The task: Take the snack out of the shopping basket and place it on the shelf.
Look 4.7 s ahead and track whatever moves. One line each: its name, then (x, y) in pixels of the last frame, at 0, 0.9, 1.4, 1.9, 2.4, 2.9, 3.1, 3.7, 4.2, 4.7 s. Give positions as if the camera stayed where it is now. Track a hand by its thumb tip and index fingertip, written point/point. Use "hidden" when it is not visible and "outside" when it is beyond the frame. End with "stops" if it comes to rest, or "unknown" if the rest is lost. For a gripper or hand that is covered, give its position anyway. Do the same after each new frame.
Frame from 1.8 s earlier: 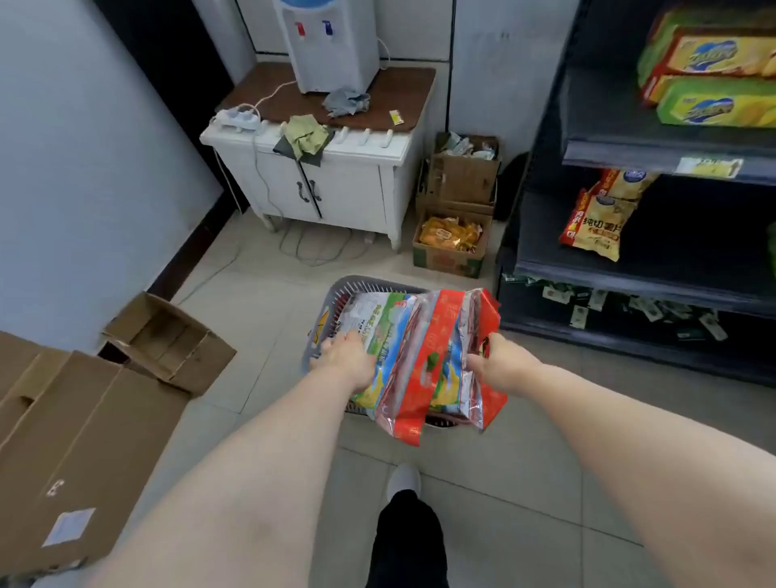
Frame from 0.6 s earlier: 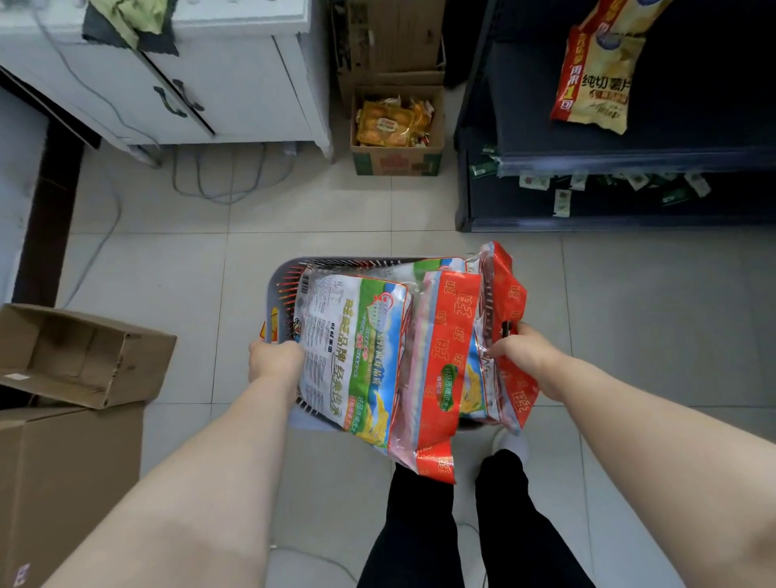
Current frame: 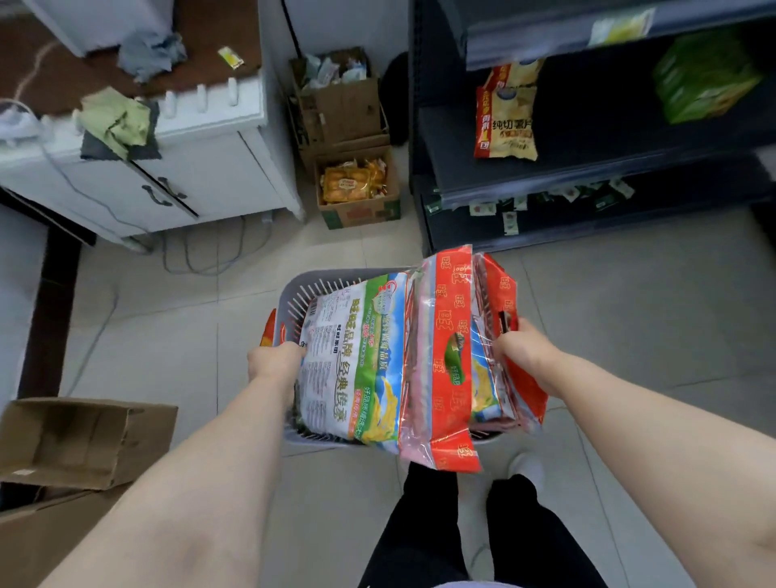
gray plastic shopping basket: (394, 356) outside outside outside outside outside outside outside stops
large orange rice cracker bag: (388, 361) outside outside outside outside outside outside outside outside outside
large orange rice cracker bag: (487, 352) outside outside outside hidden hidden hidden hidden hidden hidden
left hand: (304, 353)/(285, 353) (734, 343)/(713, 331) outside outside outside outside outside outside outside outside
right hand: (495, 355)/(488, 335) outside outside outside outside outside outside outside outside outside

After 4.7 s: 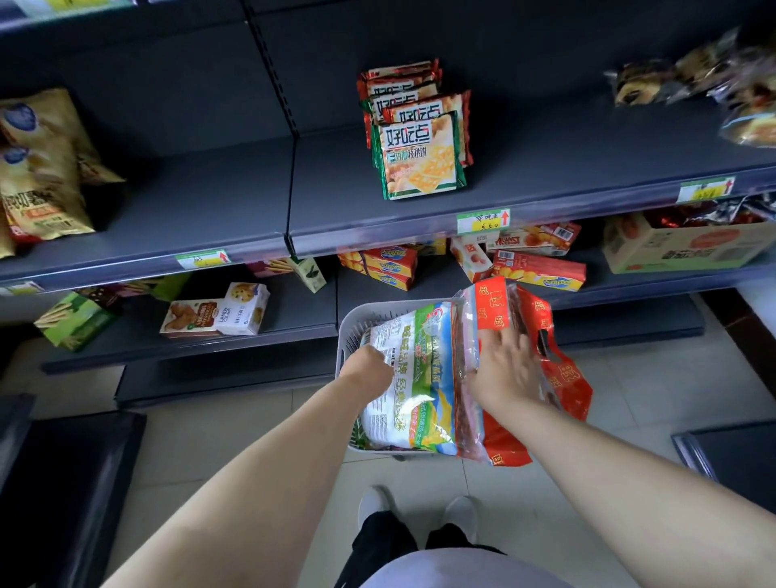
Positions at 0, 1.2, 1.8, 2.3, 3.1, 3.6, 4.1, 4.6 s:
large orange rice cracker bag: (439, 376) (340, 345) (247, 341) outside outside outside outside outside
left hand: (381, 363)/(378, 356) (331, 376)/(324, 368) (131, 337)/(152, 333) outside outside outside outside outside
right hand: (475, 365)/(483, 335) (355, 280)/(346, 276) (282, 342)/(329, 311) outside/(76, 312) outside outside outside outside

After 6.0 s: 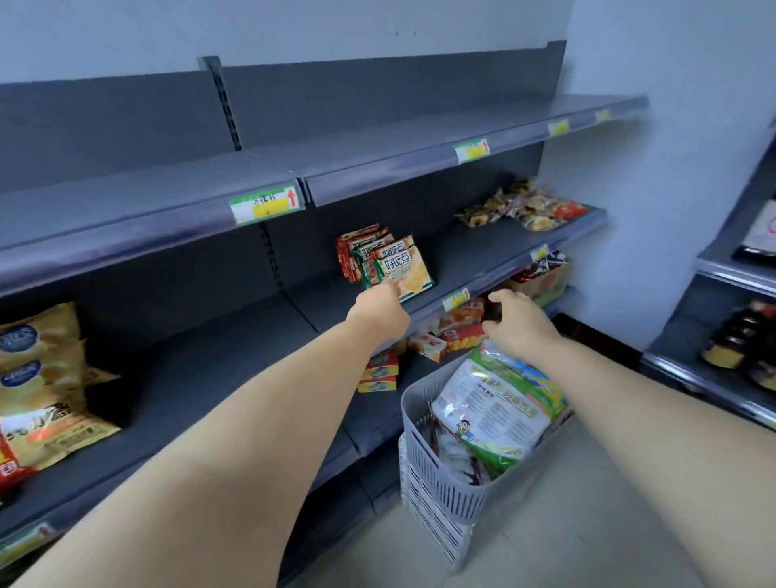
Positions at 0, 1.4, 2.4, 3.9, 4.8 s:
large orange rice cracker bag: (500, 406) (518, 391) (466, 375) (284, 484) hidden
left hand: (392, 313)/(392, 295) (500, 364)/(490, 364) (492, 390)/(455, 385) (239, 531)/(118, 550) unknown
right hand: (484, 321)/(491, 295) (568, 366)/(567, 368) (444, 327)/(439, 329) (353, 425)/(363, 409) outside

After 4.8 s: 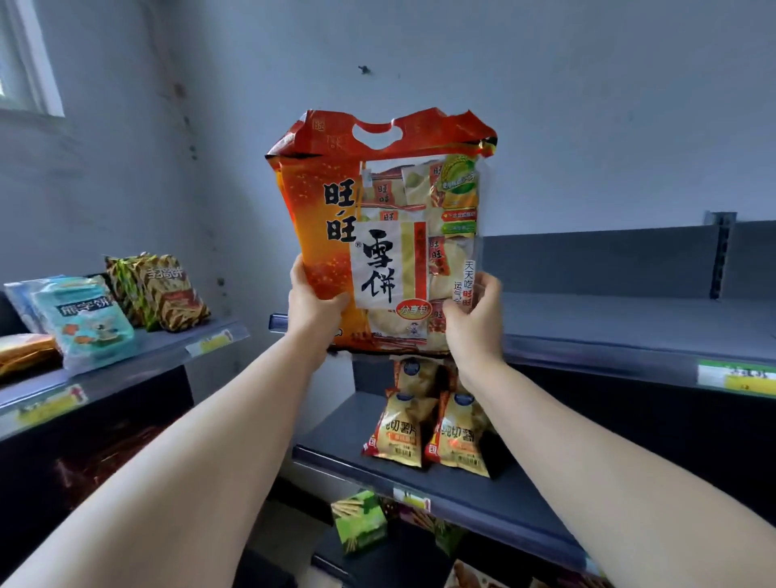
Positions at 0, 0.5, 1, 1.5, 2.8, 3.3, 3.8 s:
large orange rice cracker bag: (382, 236) (349, 210) (361, 265) (354, 270) stops
left hand: (343, 289)/(304, 253) (308, 246)/(283, 236) (326, 283)/(314, 271) (403, 284)/(420, 263) outside outside outside
right hand: (450, 294)/(469, 274) (375, 276)/(396, 234) (349, 297)/(381, 278) (443, 308)/(460, 285) outside outside outside

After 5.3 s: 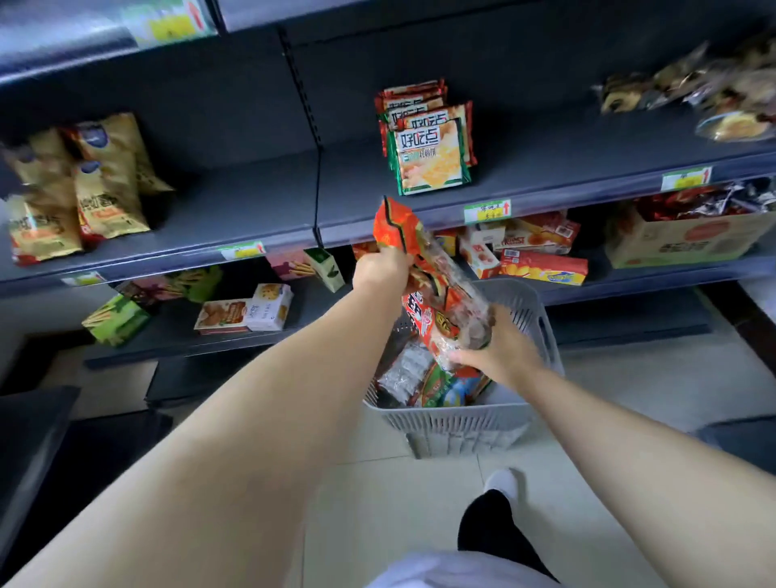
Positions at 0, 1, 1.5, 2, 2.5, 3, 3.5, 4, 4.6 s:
small red rice cracker bag: (434, 289) (355, 328) (288, 455) (114, 308) outside outside outside outside outside
left hand: (405, 259)/(407, 270) (286, 327)/(272, 335) (222, 384)/(219, 375) outside outside outside outside outside (58, 32)/outside
right hand: (453, 349)/(478, 325) (431, 350)/(481, 292) (289, 390)/(296, 379) (151, 282)/(155, 289) outside outside outside outside (101, 40)/outside

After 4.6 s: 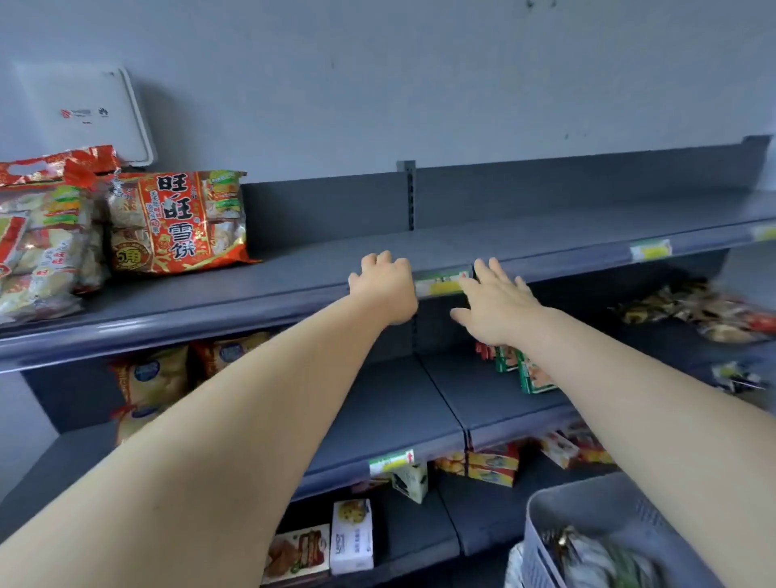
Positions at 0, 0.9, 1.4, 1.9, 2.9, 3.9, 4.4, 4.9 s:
small red rice cracker bag: (603, 564) (603, 564) outside outside (607, 579) (602, 490) (654, 554) outside
left hand: (398, 294)/(398, 272) (618, 506)/(596, 496) (591, 546)/(586, 552) (578, 575)/(556, 575) (612, 538)/(602, 522) (614, 449)/(609, 450) (655, 501)/(551, 506) outside
right hand: (452, 303)/(461, 274) (705, 543)/(697, 518) (672, 548)/(657, 535) (663, 555)/(637, 541) (654, 520)/(631, 479) (688, 555)/(673, 472) (755, 533)/(722, 504) outside/(763, 526)

